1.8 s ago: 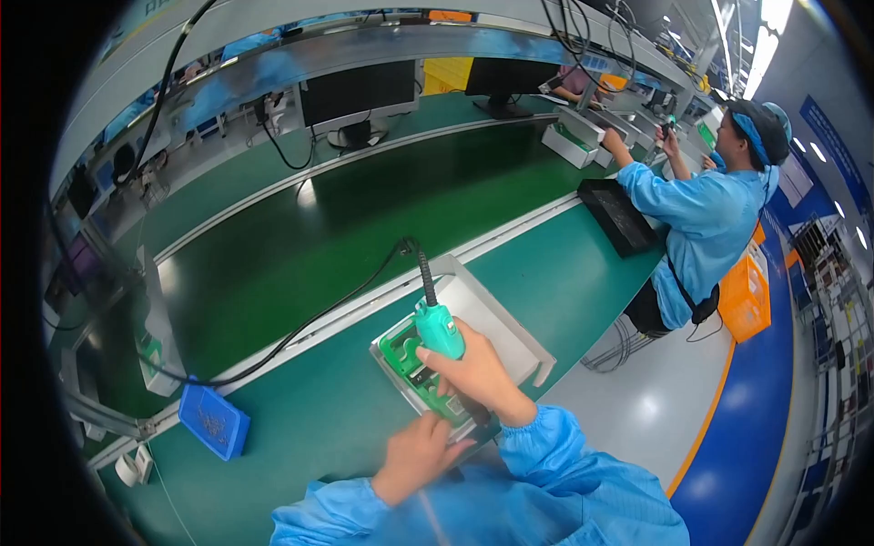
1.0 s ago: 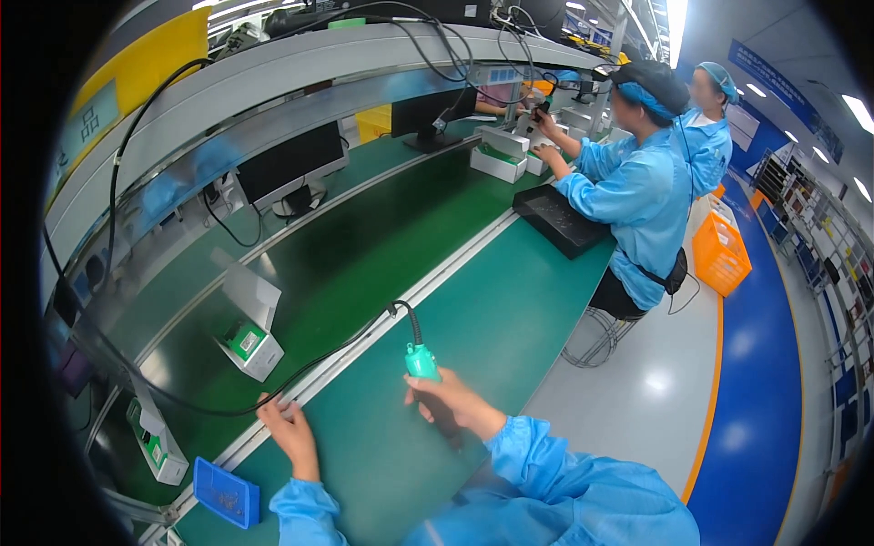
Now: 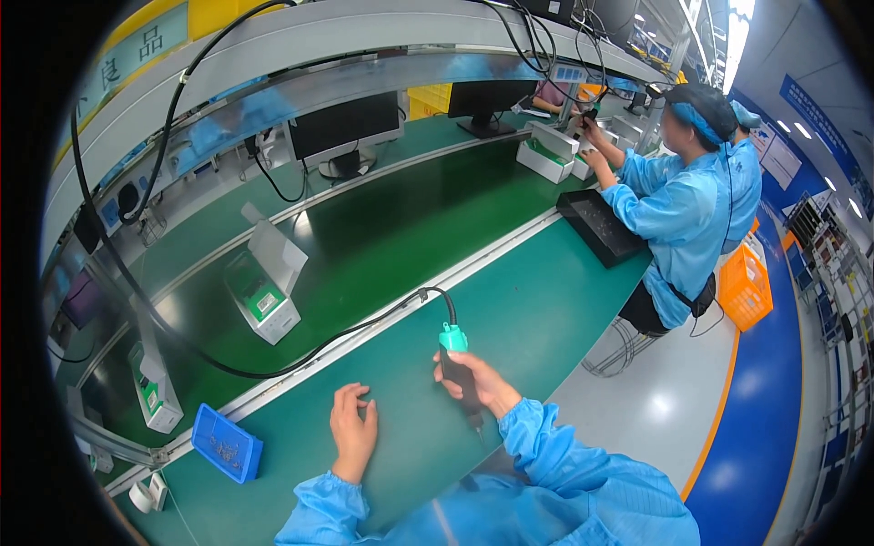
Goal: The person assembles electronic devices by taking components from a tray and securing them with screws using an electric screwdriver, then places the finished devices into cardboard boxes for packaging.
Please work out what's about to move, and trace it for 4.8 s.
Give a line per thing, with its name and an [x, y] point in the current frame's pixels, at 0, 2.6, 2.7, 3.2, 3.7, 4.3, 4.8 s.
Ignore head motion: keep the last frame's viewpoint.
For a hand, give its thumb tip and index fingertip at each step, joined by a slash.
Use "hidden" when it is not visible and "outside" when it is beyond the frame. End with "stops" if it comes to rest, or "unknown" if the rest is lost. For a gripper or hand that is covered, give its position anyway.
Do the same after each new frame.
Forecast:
teal and black electric screwdriver: [459, 364] hidden hidden [461, 366] [533, 221] [531, 183] [502, 196]
white cardboard box with green device: [548, 156] [548, 156] [548, 156] [548, 156] [548, 156] [507, 154] [500, 161]

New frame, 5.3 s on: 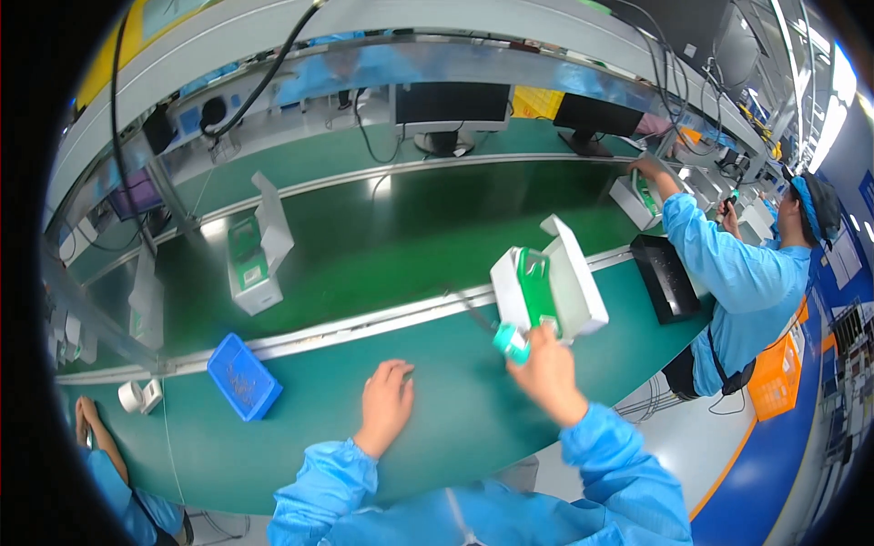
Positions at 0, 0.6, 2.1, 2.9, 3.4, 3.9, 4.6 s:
teal and black electric screwdriver: [518, 349] [526, 429] [522, 300] [501, 281] [565, 335] [585, 367] [552, 371]
white cardboard box with green device: [538, 293] [459, 367] [466, 362] [467, 365] [463, 366] [463, 366] [474, 365]
left hand: [410, 386]/[409, 371] [488, 434]/[493, 410] [485, 428]/[485, 397] [484, 429]/[484, 396] [468, 407]/[458, 381] [249, 395]/[242, 398] [469, 365]/[457, 351]
right hand: [514, 360]/[528, 336] [491, 433]/[510, 398] [504, 281]/[518, 262] [475, 275]/[482, 258] [580, 321]/[563, 293] [597, 351]/[582, 331] [541, 355]/[538, 344]

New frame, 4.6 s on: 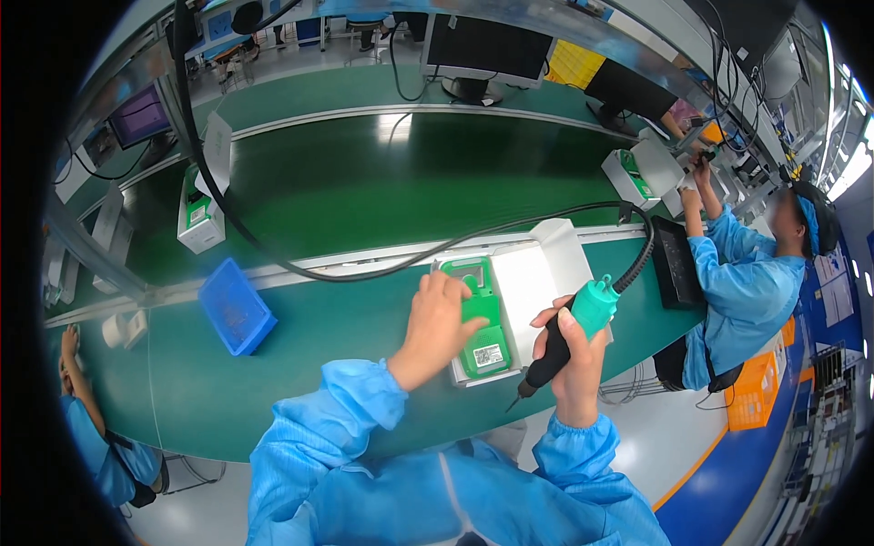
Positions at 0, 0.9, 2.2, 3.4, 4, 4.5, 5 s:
teal and black electric screwdriver: [569, 334] [520, 307] [609, 294] [594, 285] [593, 289] [594, 293] [583, 287]
white cardboard box with green device: [485, 318] [491, 320] [361, 145] stops
left hand: [477, 318]/[467, 302] [448, 281]/[442, 274] [414, 322]/[412, 318] unknown
right hand: [562, 315]/[558, 304] [506, 282]/[507, 269] [610, 268]/[603, 274] [594, 256]/[586, 264] [594, 258]/[586, 266] [593, 260]/[586, 269] [581, 261]/[576, 267]

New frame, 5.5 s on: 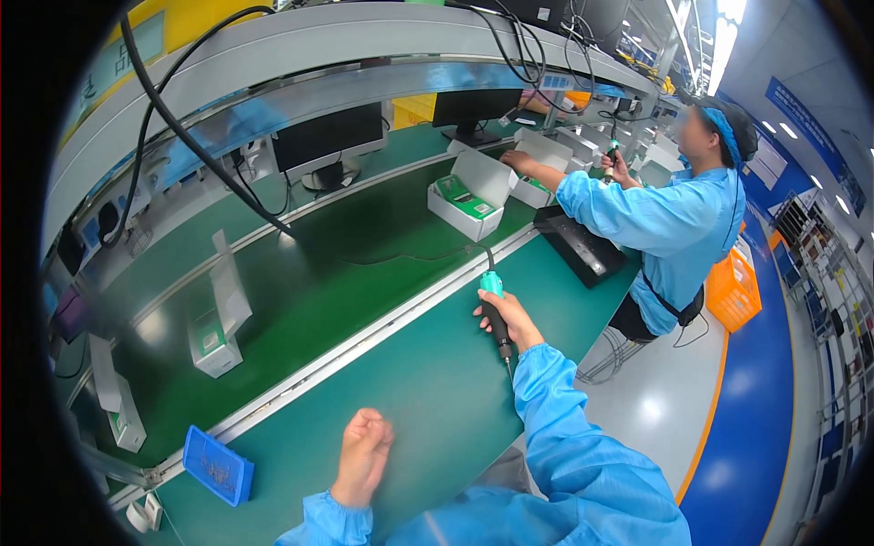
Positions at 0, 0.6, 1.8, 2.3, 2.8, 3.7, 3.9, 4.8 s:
teal and black electric screwdriver: [496, 314] [496, 313] [498, 313] [498, 312] [497, 312] [497, 312] [496, 310] [408, 271]
white cardboard box with green device: [467, 203] [467, 203] [467, 203] [467, 203] [467, 203] [467, 203] [467, 203] [418, 226]
left hand: [379, 426]/[376, 423] [351, 420]/[366, 424] [376, 443]/[363, 429] [372, 439]/[363, 426] [371, 434]/[364, 424] [371, 435]/[364, 426] [369, 433]/[363, 424] [379, 427]/[380, 416]

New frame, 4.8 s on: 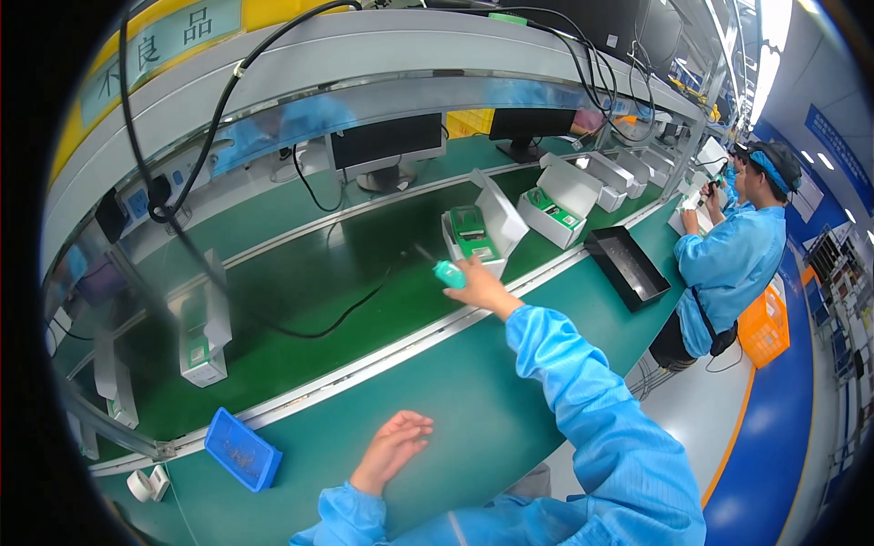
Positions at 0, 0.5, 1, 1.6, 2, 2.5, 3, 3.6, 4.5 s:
teal and black electric screwdriver: [457, 280] [327, 340] [512, 269] [544, 248] [547, 252] [453, 278] [446, 311] [519, 343] [522, 342]
white cardboard box with green device: [475, 238] [348, 285] [321, 302] stops
white cardboard box with green device: [553, 213] [553, 213] [553, 213] [543, 212] [540, 212] [460, 236] [392, 262] stops
right hand: [448, 293]/[455, 265] [322, 355]/[323, 322] [488, 262]/[500, 249] [538, 258]/[545, 238] [542, 262]/[544, 243] [448, 288]/[455, 266] [425, 305]/[423, 305] [521, 319]/[506, 322] [524, 316]/[514, 320]

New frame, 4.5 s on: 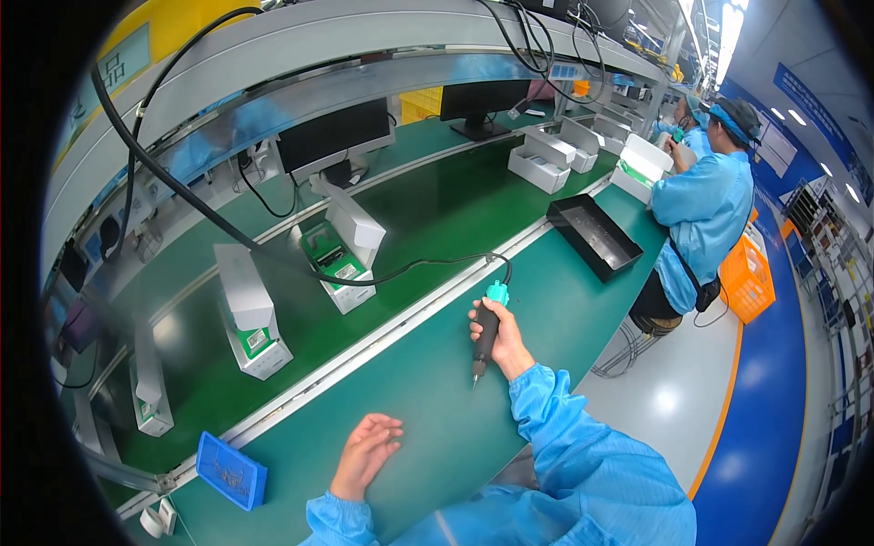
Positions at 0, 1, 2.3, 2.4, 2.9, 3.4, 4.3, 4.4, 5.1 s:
teal and black electric screwdriver: [489, 325] [503, 296] [527, 190] [515, 192] [471, 304] [476, 346] [480, 475] [480, 475] [511, 447]
white cardboard box with lid: [539, 165] [539, 165] [527, 163] [526, 165] [484, 241] [476, 321] [422, 485] [425, 484] [421, 433]
green and white electronic device: hidden hidden [524, 169] [522, 172] [477, 258] [479, 303] [436, 409] [436, 409] [430, 378]
left hand: [384, 432]/[385, 421] [383, 432]/[384, 420] [367, 436]/[384, 425] [368, 432]/[386, 422] [384, 424]/[395, 412] [403, 414]/[407, 402] [432, 391]/[419, 350] [435, 389]/[420, 345] [480, 412]/[470, 400]
right hand: [487, 299]/[478, 304] [491, 277]/[488, 282] [523, 199]/[533, 193] [517, 202]/[525, 195] [479, 314]/[484, 297] [474, 361]/[483, 342] [473, 480]/[466, 456] [475, 480]/[467, 456] [487, 458]/[486, 418]

